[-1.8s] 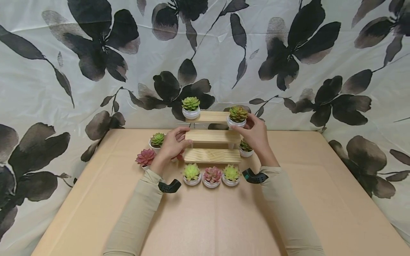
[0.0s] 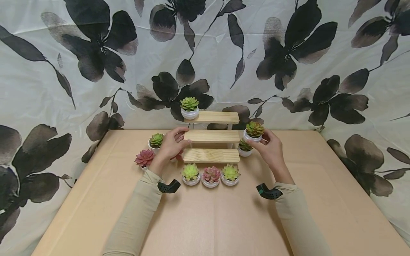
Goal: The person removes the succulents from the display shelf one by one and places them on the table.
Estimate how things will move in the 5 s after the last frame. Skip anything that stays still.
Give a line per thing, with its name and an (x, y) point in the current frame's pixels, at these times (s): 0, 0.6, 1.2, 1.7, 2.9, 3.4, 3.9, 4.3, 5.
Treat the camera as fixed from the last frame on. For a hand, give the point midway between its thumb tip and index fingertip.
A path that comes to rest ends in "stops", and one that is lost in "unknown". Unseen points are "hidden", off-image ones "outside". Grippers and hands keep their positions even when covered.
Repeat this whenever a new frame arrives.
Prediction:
olive-green succulent with reddish tips in a white pot: (254, 132) (258, 134) (261, 136) (263, 138) (261, 148) stops
right hand: (252, 134) (257, 136) (261, 138) (264, 139) (265, 148) (264, 149) (266, 147) (268, 142) (264, 136)

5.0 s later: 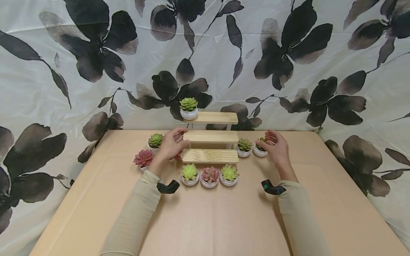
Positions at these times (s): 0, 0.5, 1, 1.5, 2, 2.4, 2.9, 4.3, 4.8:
right hand: (262, 135) (252, 128) (244, 123) (236, 120) (226, 117) (217, 117) (208, 116) (191, 110) (188, 109)

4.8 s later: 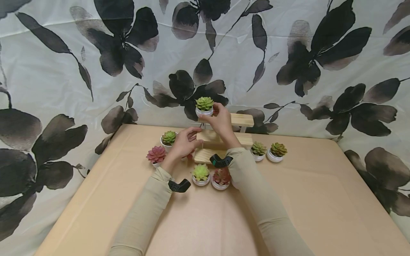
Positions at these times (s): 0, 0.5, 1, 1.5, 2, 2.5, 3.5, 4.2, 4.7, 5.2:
bright green succulent in a white pot: (204, 107) (205, 108) (208, 109) (216, 110) (224, 112) (232, 115) (250, 126) (258, 137) (264, 146) (266, 156)
right hand: (204, 109) (203, 110) (206, 111) (214, 112) (223, 114) (231, 118) (250, 127) (257, 139) (263, 146) (266, 159)

